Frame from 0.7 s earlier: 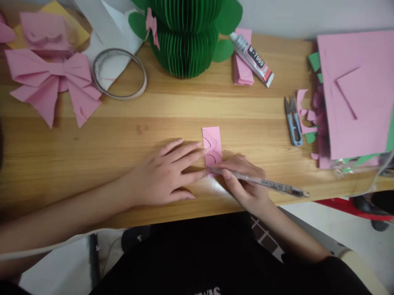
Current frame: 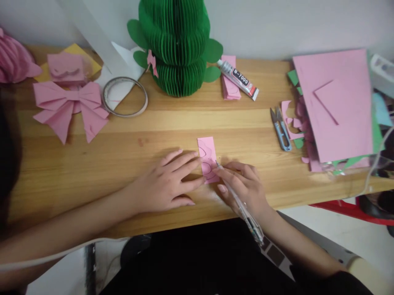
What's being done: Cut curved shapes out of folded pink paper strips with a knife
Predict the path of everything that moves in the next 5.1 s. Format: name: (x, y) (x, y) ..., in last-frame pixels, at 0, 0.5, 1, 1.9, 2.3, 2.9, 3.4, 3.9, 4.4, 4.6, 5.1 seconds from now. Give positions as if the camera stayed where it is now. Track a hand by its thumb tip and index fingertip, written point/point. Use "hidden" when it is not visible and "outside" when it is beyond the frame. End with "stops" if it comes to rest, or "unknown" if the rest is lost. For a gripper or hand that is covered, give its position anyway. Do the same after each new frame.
clear pen: (241, 205) (252, 194) (274, 172) (252, 167) (256, 172) (264, 178) (265, 180) (266, 180) (264, 179) (263, 179) (265, 184)
left hand: (197, 201)/(203, 180) (205, 203)/(199, 185) (205, 200)/(201, 183) (208, 202)/(212, 174) (208, 202)/(211, 174) (207, 201)/(210, 175) stops
right hand: (217, 181)/(211, 171) (227, 180)/(217, 165) (249, 162)/(233, 152) (220, 164)/(215, 161) (224, 166)/(220, 164) (226, 170)/(224, 169) (228, 172)/(226, 172) (229, 174)/(226, 173) (228, 172)/(224, 169) (227, 170)/(225, 168) (228, 176)/(225, 174)

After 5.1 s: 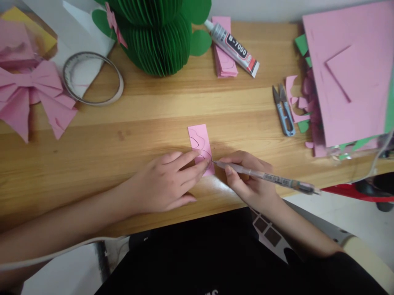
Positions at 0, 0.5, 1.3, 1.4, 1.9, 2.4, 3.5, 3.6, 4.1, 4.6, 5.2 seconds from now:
clear pen: (266, 176) (267, 182) (268, 182) (268, 183) (265, 185) (256, 188) (260, 185) (261, 185) (252, 188) (264, 181) (271, 195)
left hand: (199, 195)/(205, 170) (199, 194)/(205, 170) (200, 193)/(205, 170) (200, 191)/(203, 171) (195, 181)/(202, 175) stops
right hand: (224, 169)/(220, 166) (224, 172)/(219, 170) (224, 172)/(220, 170) (223, 173)/(219, 171) (220, 176)/(215, 173) (212, 181)/(206, 179) (215, 180)/(209, 178) (215, 178)/(211, 178) (209, 183)/(203, 180) (219, 176)/(214, 175) (236, 179)/(228, 164)

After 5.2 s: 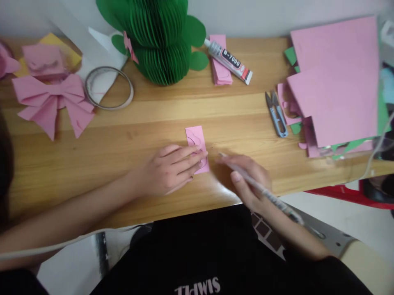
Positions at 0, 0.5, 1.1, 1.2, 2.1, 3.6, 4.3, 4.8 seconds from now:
clear pen: (262, 188) (245, 182) (231, 150) stops
folded pink paper strip: (197, 148) (197, 148) (194, 145) (194, 143) (219, 94) hidden (223, 65) (223, 65)
curved pink paper template: (196, 147) (161, 173) (173, 179) (172, 178) (153, 185) stops
small pink paper sheet: (305, 92) (305, 92) (305, 92) (305, 92) (305, 92) (305, 92) (304, 98) (342, 86)
left hand: (194, 174)/(204, 165) (160, 183)/(165, 173) (188, 168)/(183, 145) (188, 167)/(183, 145) (201, 123)/(200, 134) unknown
right hand: (230, 174)/(222, 159) (222, 166)/(210, 157) (190, 130)/(184, 117) (181, 131)/(179, 119) (234, 69)/(227, 75) (231, 75)/(232, 66) (320, 92)/(330, 83) (339, 92)/(332, 97)

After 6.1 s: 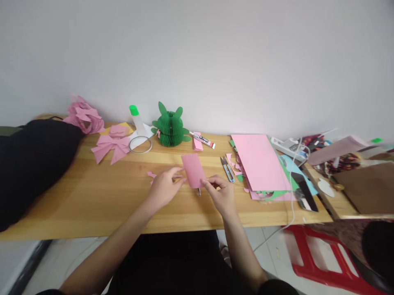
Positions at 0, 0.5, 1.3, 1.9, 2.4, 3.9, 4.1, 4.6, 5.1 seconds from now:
clear pen: (199, 191) (199, 191) (196, 175) (210, 164) stops
small pink paper sheet: (193, 170) (177, 189) (181, 196) (180, 186) (181, 196) (192, 185) (193, 185) (191, 187) (185, 189)
left hand: (184, 178)/(183, 169) (176, 186)/(174, 176) (176, 188)/(179, 174) (183, 195)/(183, 174) (184, 205)/(183, 177) (179, 178)/(184, 177) (181, 177)/(187, 172) stops
right hand: (203, 180)/(202, 186) (175, 199)/(181, 204) (198, 184)/(195, 176) (179, 196)/(181, 187) (182, 205)/(191, 192) (202, 169)/(201, 173) (203, 167)/(204, 174) (205, 171)/(202, 178) (214, 175)/(211, 179)

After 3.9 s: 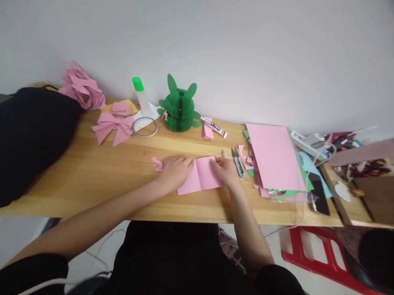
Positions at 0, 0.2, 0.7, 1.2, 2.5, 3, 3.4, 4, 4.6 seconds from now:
curved pink paper template: (158, 165) (158, 165) (158, 165) (158, 165) (161, 173) (161, 174) (160, 176) hidden hidden
small pink paper sheet: (199, 175) (199, 176) (197, 177) (191, 179) (187, 174) (185, 173) (196, 142) (224, 132) (221, 113)
pink paper half sheet: hidden hidden hidden (212, 178) (252, 154) (252, 154) (252, 154) hidden hidden
left hand: (186, 167)/(191, 166) (187, 166)/(194, 162) (187, 168)/(194, 163) (188, 168)/(195, 161) (159, 176)/(162, 171) (168, 171)/(177, 166) (186, 141)/(184, 148) unknown
right hand: (211, 159)/(209, 163) (212, 158)/(212, 166) (214, 162)/(209, 169) (223, 168)/(219, 171) (188, 177)/(192, 162) (183, 175)/(185, 168) (199, 143)/(213, 122) (224, 112)/(225, 109) (224, 122)/(220, 101)

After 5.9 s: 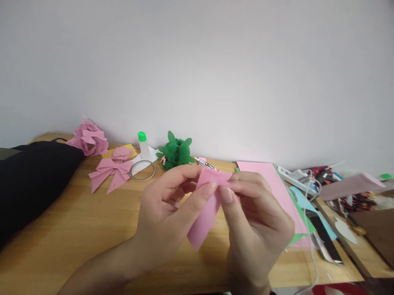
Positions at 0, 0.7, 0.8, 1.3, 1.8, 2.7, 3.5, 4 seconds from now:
small pink paper sheet: (208, 206) (207, 216) (207, 218) (206, 227) (204, 227) (213, 227) (212, 232) (210, 233)
left hand: (215, 181)/(218, 180) (215, 184)/(219, 187) (215, 185)/(220, 188) (217, 186)/(219, 188) (220, 187)/(218, 193) (212, 184)/(222, 185) (211, 181)/(219, 186) (207, 180)/(214, 186)
right hand: (220, 190)/(221, 189) (221, 189)/(227, 195) (220, 189)/(226, 192) (219, 189)/(223, 189) (221, 189)/(221, 192) (227, 185)/(230, 190) (224, 184)/(225, 194) (224, 185)/(224, 192)

